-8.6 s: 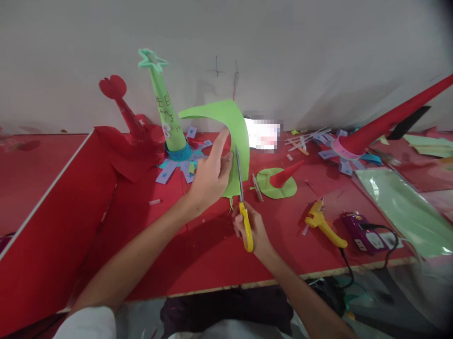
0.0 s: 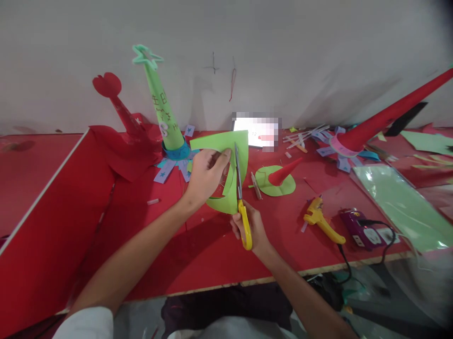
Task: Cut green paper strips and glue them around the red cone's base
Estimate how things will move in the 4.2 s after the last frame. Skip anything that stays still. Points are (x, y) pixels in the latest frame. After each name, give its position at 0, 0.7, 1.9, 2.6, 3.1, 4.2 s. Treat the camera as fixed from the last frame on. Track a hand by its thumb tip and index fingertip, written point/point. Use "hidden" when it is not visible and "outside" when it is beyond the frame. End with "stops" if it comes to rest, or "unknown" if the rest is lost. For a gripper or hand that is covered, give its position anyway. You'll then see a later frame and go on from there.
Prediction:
yellow and red handled scissors: hidden (245, 199) (231, 197) (202, 212) stops
green paper sheet with curved cutout: (228, 145) (230, 156) (178, 107) (193, 121) (219, 143) (234, 177)
wide green paper strip: hidden (252, 163) (250, 172) stops
left hand: (235, 147)/(222, 175) (245, 160)/(234, 185) (202, 117)/(177, 143) (210, 129)/(195, 152) (234, 148)/(224, 167) (226, 180)/(249, 170)

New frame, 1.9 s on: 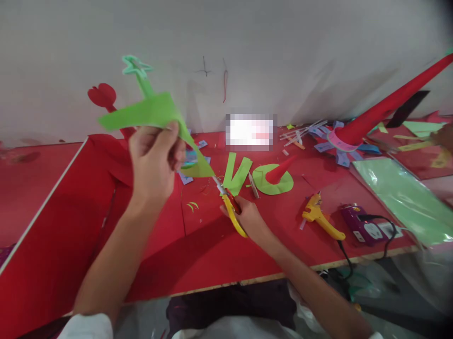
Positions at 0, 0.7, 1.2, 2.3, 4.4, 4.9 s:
yellow and red handled scissors: (226, 199) (200, 215) stops
green paper sheet with curved cutout: (166, 115) (184, 127) (212, 145) (230, 178) (203, 139) (203, 139)
left hand: (187, 124)/(166, 150) (199, 134)/(186, 156) (224, 151)/(216, 170) (221, 181)/(243, 170) outside/(306, 332) unknown
right hand: (218, 206)/(231, 210) (217, 189)/(211, 188) (222, 184)/(222, 180) (242, 169)/(237, 170) (216, 206)/(209, 206) (218, 209)/(208, 209)

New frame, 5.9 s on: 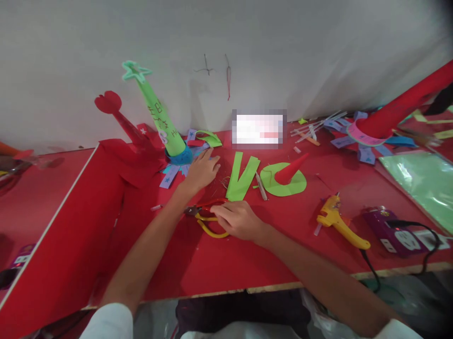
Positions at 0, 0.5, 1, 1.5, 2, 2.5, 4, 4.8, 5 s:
green paper sheet with curved cutout: (209, 138) (207, 134) (208, 155) (221, 192) (211, 188) (210, 185) (217, 189) (203, 150) (196, 133)
left hand: (217, 163)/(219, 158) (202, 137)/(206, 135) (203, 154)/(198, 148) (199, 180)/(201, 177) (201, 186)/(202, 168) (182, 176)/(180, 165) (219, 198)/(216, 187) (204, 156)/(197, 156) (202, 144)/(197, 140)
right hand: (218, 212)/(212, 214) (219, 211)/(212, 212) (234, 181)/(222, 189) (228, 187)/(227, 179) (228, 192)/(222, 186) (234, 191)/(226, 187) (223, 190)/(228, 187) (230, 183)/(229, 183) (229, 184)/(228, 186)

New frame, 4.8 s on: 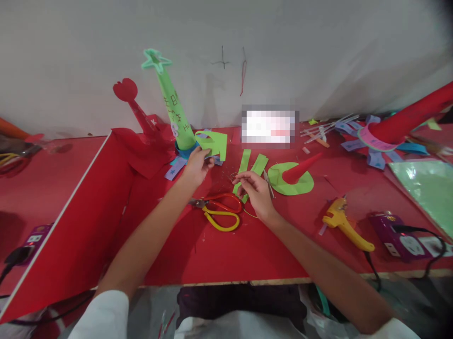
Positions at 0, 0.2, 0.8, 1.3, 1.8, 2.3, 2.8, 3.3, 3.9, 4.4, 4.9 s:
green paper sheet with curved cutout: (213, 144) (206, 127) stops
red paper sheet: (142, 154) (142, 154) (142, 154) (142, 153) (141, 150) (141, 149) (141, 152) (228, 177) (226, 196) (228, 203) (227, 202)
left hand: (213, 150)/(206, 150) (211, 138)/(207, 134) (181, 165)/(185, 161) (149, 170)/(147, 162) (160, 169)/(152, 160) (163, 169)/(155, 155) (152, 164)/(154, 162) (226, 204)/(230, 200) (201, 178)/(201, 174) (214, 182)/(211, 182) (211, 180)/(197, 191)
right hand: (239, 178)/(237, 179) (238, 179)/(236, 181) (234, 186)/(231, 186) (231, 190)/(228, 192) (231, 192)/(226, 194) (230, 194)/(225, 197) (229, 194)/(224, 197) (250, 171)/(229, 180) (229, 190)/(229, 186) (234, 180)/(248, 193) (237, 179)/(247, 192)

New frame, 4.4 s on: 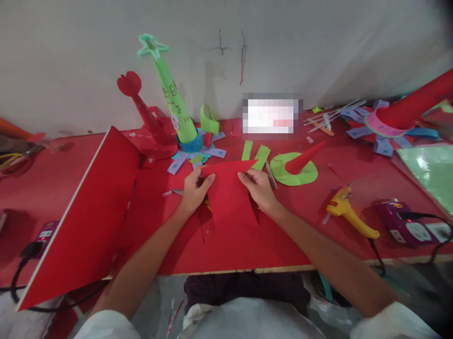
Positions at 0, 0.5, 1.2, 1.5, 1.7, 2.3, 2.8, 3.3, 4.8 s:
red paper sheet: (230, 193) (229, 192) (224, 189) (224, 190) (224, 191) (220, 188) (218, 186) (215, 183) (200, 172)
left hand: (216, 174)/(213, 175) (212, 172)/(199, 184) (206, 168)/(197, 180) (204, 167)/(194, 179) (206, 168)/(196, 180) (202, 166)/(194, 178) (198, 164)/(196, 169) (195, 163)/(195, 164) (181, 156)/(179, 157)
right hand: (236, 171)/(251, 184) (239, 170)/(249, 184) (241, 168)/(239, 175) (239, 169)/(239, 178) (236, 172)/(238, 179) (239, 170)/(239, 179) (239, 171)/(238, 179) (234, 175)/(237, 183) (252, 181)/(235, 177)

